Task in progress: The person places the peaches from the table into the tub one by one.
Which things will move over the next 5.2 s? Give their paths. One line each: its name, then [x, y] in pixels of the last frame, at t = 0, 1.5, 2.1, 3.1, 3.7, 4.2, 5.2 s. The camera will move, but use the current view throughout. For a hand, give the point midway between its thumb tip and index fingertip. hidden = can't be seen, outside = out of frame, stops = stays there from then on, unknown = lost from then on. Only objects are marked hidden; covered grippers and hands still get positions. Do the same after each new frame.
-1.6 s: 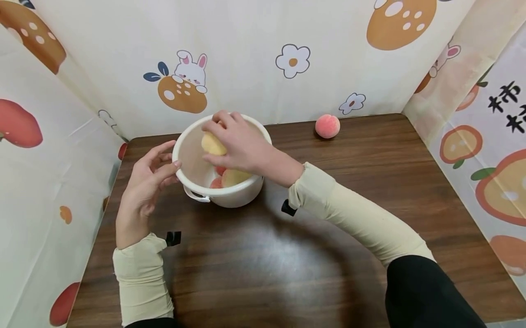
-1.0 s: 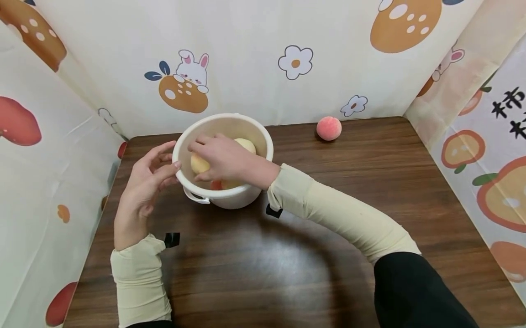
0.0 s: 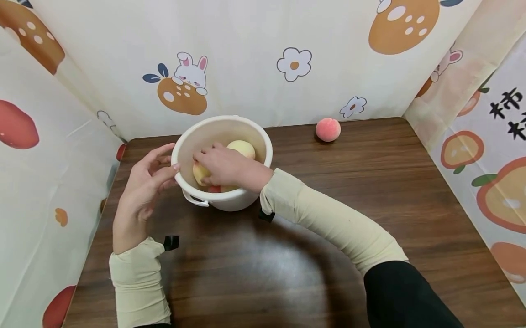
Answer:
right hand: [197, 172] [196, 154] [216, 136] [265, 115] [283, 114] [296, 115] [314, 120]

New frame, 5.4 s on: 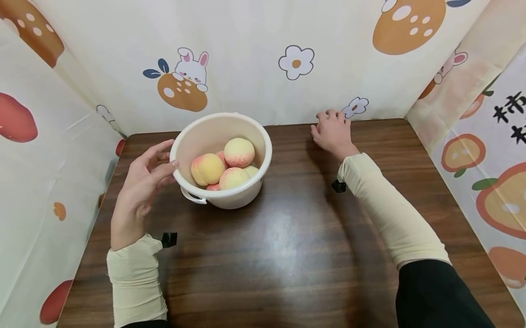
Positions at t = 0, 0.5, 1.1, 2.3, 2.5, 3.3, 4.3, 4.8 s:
pink peach: hidden hidden [324, 130] [317, 123] [310, 122] [281, 114] [235, 144] [223, 156]
right hand: [316, 121] [320, 123] [319, 128] [308, 121] [301, 119] [269, 110] [221, 145] [209, 159]

